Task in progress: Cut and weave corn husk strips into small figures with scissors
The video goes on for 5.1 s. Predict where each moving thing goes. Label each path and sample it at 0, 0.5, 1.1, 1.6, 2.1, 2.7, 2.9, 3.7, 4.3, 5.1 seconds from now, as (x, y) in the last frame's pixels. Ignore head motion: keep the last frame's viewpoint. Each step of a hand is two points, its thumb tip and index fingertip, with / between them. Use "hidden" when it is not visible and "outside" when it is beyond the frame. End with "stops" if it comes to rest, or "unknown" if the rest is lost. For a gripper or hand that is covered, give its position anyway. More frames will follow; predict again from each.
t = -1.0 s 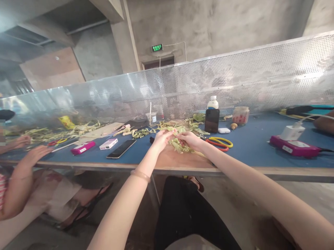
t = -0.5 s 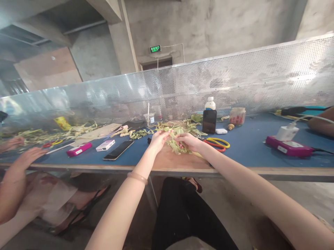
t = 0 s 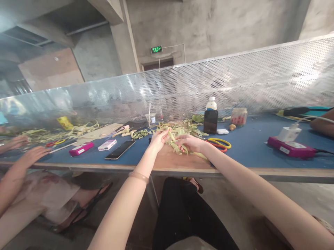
left hand: (168, 131)/(167, 128) (171, 132)/(174, 130) (177, 137)/(177, 134) (177, 138)/(177, 132) (177, 137)/(176, 132) (176, 136)/(174, 133) (176, 136)/(174, 133) (173, 133)/(173, 132) (173, 134)/(172, 131) (175, 136)/(175, 133)
right hand: (175, 143)/(174, 142) (177, 136)/(175, 134) (179, 138)/(178, 137) (177, 135)/(177, 138) (178, 134)/(178, 136) (178, 135)/(178, 138) (178, 135)/(178, 138) (179, 133)/(181, 132) (176, 143)/(175, 145) unknown

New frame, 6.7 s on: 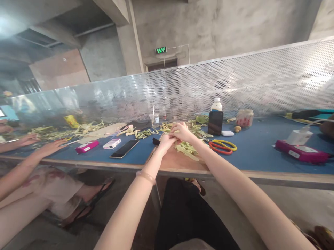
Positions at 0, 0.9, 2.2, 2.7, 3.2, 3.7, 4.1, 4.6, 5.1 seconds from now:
left hand: (181, 138)/(180, 137) (181, 138)/(183, 138) (175, 133)/(177, 132) (179, 136)/(180, 135) (174, 133)/(175, 132) (175, 133)/(175, 133) (173, 131)/(173, 132) stops
right hand: (169, 134)/(170, 136) (173, 126)/(174, 128) (178, 132)/(179, 132) (178, 129)/(179, 130) (177, 131)/(179, 134) (179, 128)/(180, 131) (180, 125)/(181, 126) (175, 138)/(179, 140) (176, 138)/(179, 140)

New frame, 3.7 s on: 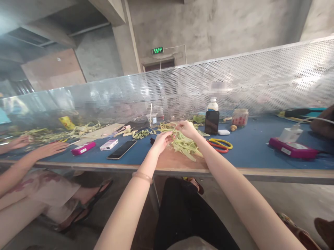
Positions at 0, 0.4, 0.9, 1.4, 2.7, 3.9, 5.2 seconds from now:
left hand: (172, 133)/(172, 133) (170, 131)/(171, 132) (169, 131)/(169, 131) (169, 131)/(168, 131) (169, 129)/(172, 127) (169, 130)/(169, 129) (165, 129)/(167, 131)
right hand: (176, 128)/(178, 131) (177, 125)/(178, 126) (172, 138)/(177, 140) (173, 138)/(176, 140) (171, 132)/(170, 132) (168, 135)/(169, 132) (172, 137)/(167, 134)

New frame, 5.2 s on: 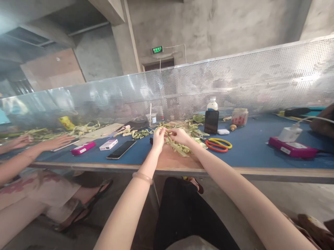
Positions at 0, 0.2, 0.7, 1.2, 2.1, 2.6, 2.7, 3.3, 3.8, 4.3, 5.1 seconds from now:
left hand: (165, 129)/(167, 131) (165, 129)/(167, 131) (167, 128)/(168, 131) (171, 130)/(170, 132) (170, 133)/(170, 133) (167, 129)/(167, 131) (168, 130)/(168, 131) (170, 132)/(169, 131) (176, 138)/(177, 135) (176, 135)/(177, 135) (169, 130)/(170, 131)
right hand: (172, 136)/(167, 134) (172, 136)/(168, 135) (173, 132)/(171, 131) (174, 130)/(173, 129) (174, 131)/(173, 131) (170, 137)/(172, 139) (170, 136)/(172, 139) (169, 138)/(173, 141) (171, 131)/(173, 135) (172, 131)/(173, 133) (172, 129)/(175, 134)

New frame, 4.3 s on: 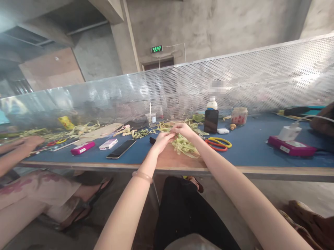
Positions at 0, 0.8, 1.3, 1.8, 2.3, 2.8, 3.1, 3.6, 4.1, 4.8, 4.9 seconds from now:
left hand: (175, 135)/(177, 134) (168, 129)/(170, 130) (170, 131)/(169, 132) (166, 127)/(170, 129) (167, 129)/(169, 126) (168, 133)/(174, 126) (173, 136)/(180, 132) (173, 137)/(181, 132) (170, 137)/(177, 131) (169, 138)/(174, 134) (169, 138)/(175, 134)
right hand: (171, 131)/(172, 133) (172, 128)/(175, 134) (170, 136)/(174, 140) (170, 134)/(168, 130) (172, 131)/(171, 131) (175, 127)/(174, 129) (175, 126)/(176, 129) (177, 125)/(177, 128) (177, 126)/(176, 130) (206, 131)/(217, 125) (208, 131)/(217, 125)

